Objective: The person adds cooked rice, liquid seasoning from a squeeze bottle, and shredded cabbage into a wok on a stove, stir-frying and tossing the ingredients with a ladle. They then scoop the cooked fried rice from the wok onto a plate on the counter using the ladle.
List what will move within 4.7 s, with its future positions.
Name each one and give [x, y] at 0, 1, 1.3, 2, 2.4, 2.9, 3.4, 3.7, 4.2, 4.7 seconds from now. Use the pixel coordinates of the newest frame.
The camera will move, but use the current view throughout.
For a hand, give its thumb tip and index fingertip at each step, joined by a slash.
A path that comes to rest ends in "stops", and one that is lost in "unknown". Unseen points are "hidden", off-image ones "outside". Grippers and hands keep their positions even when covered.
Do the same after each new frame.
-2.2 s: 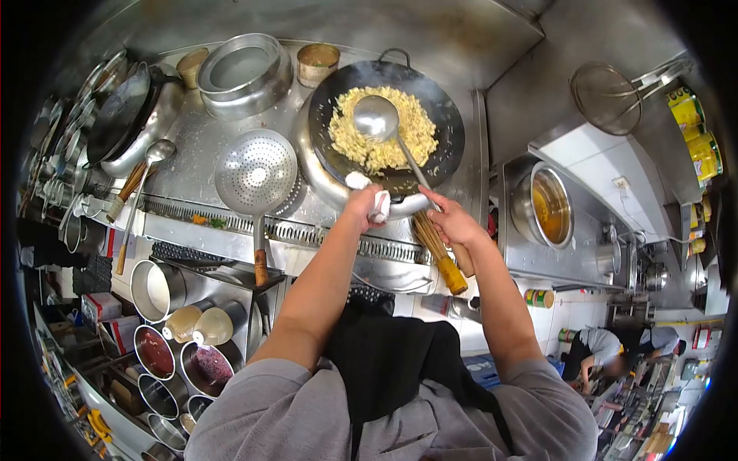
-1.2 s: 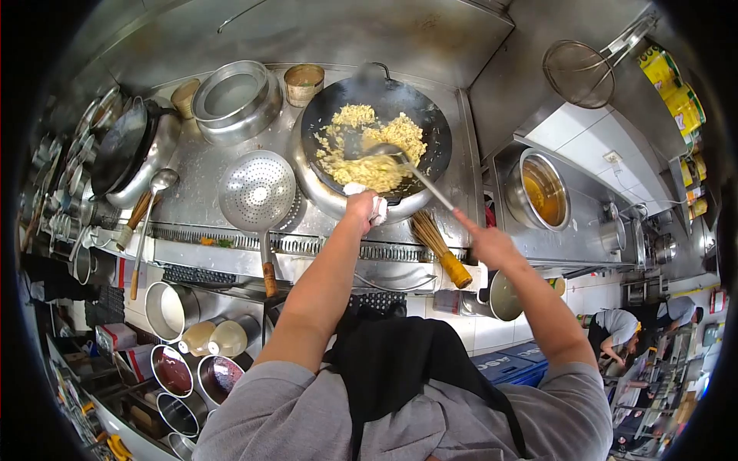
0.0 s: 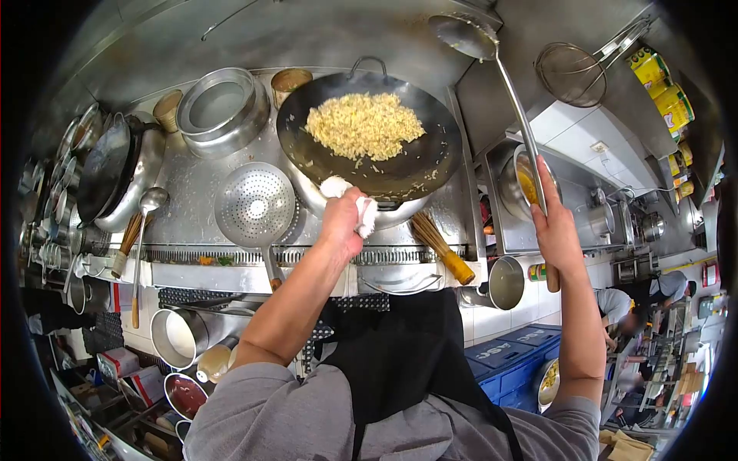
black wok: [369, 136] [397, 143] [390, 140] [514, 210] [539, 149] [571, 145] [585, 216] [624, 202] [648, 136] [676, 190]
metal ladle with wooden handle: [521, 121] [435, 190] [423, 189] [505, 251] [505, 90] [520, 83] outside [546, 310] hidden hidden
white cloth: [352, 203] [382, 210] [378, 209] [425, 190] [479, 100] [518, 103] [532, 124] [556, 105] [528, 15] [588, 96]
fried rice: [363, 126] [407, 136] [401, 134] [535, 204] [551, 128] [576, 152] [590, 224] [622, 210] [694, 199] [681, 224]
left hand: [360, 191]/[364, 195] [386, 199]/[390, 204] [384, 199]/[388, 202] [432, 199]/[435, 201] [486, 109]/[484, 112] [519, 107]/[521, 110] [536, 133]/[531, 133] [566, 121]/[567, 120] [568, 46]/[574, 63] [617, 130]/[622, 130]
right hand: [541, 208]/[545, 157] [444, 208]/[437, 205] [425, 212]/[422, 208] [480, 267]/[482, 260] [477, 72]/[483, 85] [481, 55]/[489, 80] [318, 419]/outside [293, 147]/[407, 262] unknown

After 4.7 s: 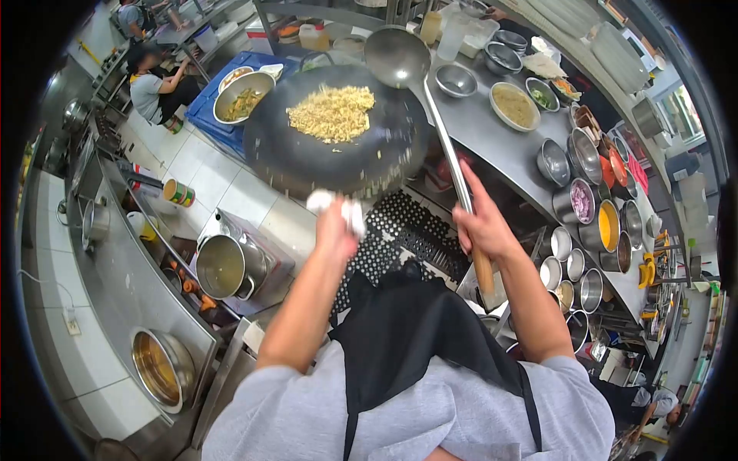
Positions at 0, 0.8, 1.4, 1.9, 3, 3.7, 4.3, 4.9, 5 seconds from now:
black wok: [336, 133] [335, 191] [308, 185] [336, 207] [322, 180] [349, 127] [452, 68] [483, 63] [484, 59]
metal ladle with wooden handle: [445, 141] [374, 223] [380, 211] [381, 223] [548, 135] [560, 127] [541, 96] [527, 93] [531, 96]
white cloth: [340, 211] [326, 253] [322, 260] [323, 269] [324, 251] [345, 207] [428, 120] [459, 105] [459, 97]
fried rice: [331, 113] [353, 179] [361, 169] [349, 179] [513, 104] stops
left hand: [342, 186]/[342, 184] [331, 241]/[332, 241] [323, 252]/[323, 248] [326, 254]/[326, 258] [316, 235]/[326, 234] [344, 192]/[351, 190] [431, 112]/[435, 116] [463, 97]/[466, 101] [462, 89]/[466, 93]
right hand: [454, 215]/[460, 167] [388, 234]/[380, 222] [394, 238]/[393, 216] [408, 244]/[396, 227] [548, 170]/[557, 147] [564, 175]/[569, 151] [562, 151]/[558, 120] [560, 140]/[546, 114] [568, 140]/[553, 117]

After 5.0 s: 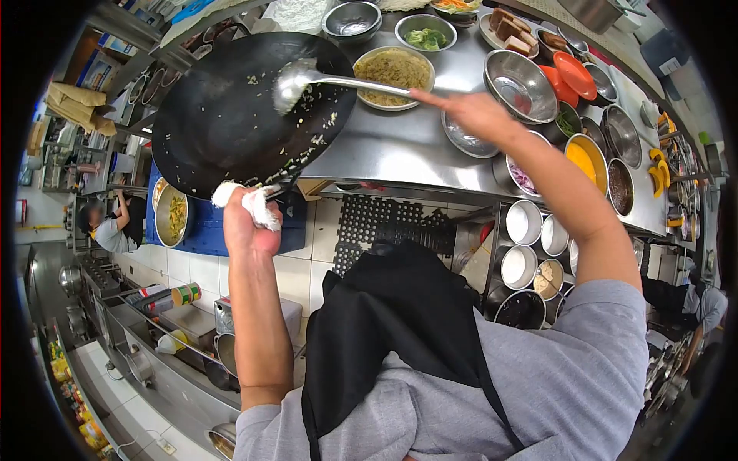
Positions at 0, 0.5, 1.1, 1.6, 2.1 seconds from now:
black wok: [254, 115] [257, 113] [238, 155] [183, 352] hidden
metal ladle with wooden handle: [369, 85] [385, 41] [462, 65] [340, 240] [316, 274]
white cloth: [249, 203] [262, 192] [233, 261] [229, 405] hidden
left hand: [249, 186]/[255, 188] [262, 176]/[267, 177] [227, 247]/[233, 248] [217, 390]/[222, 390] [272, 425]/[276, 420]
right hand: [463, 109]/[419, 92] [492, 59]/[438, 44] [544, 129]/[523, 91] [418, 245]/[397, 233] [371, 255]/[354, 255]

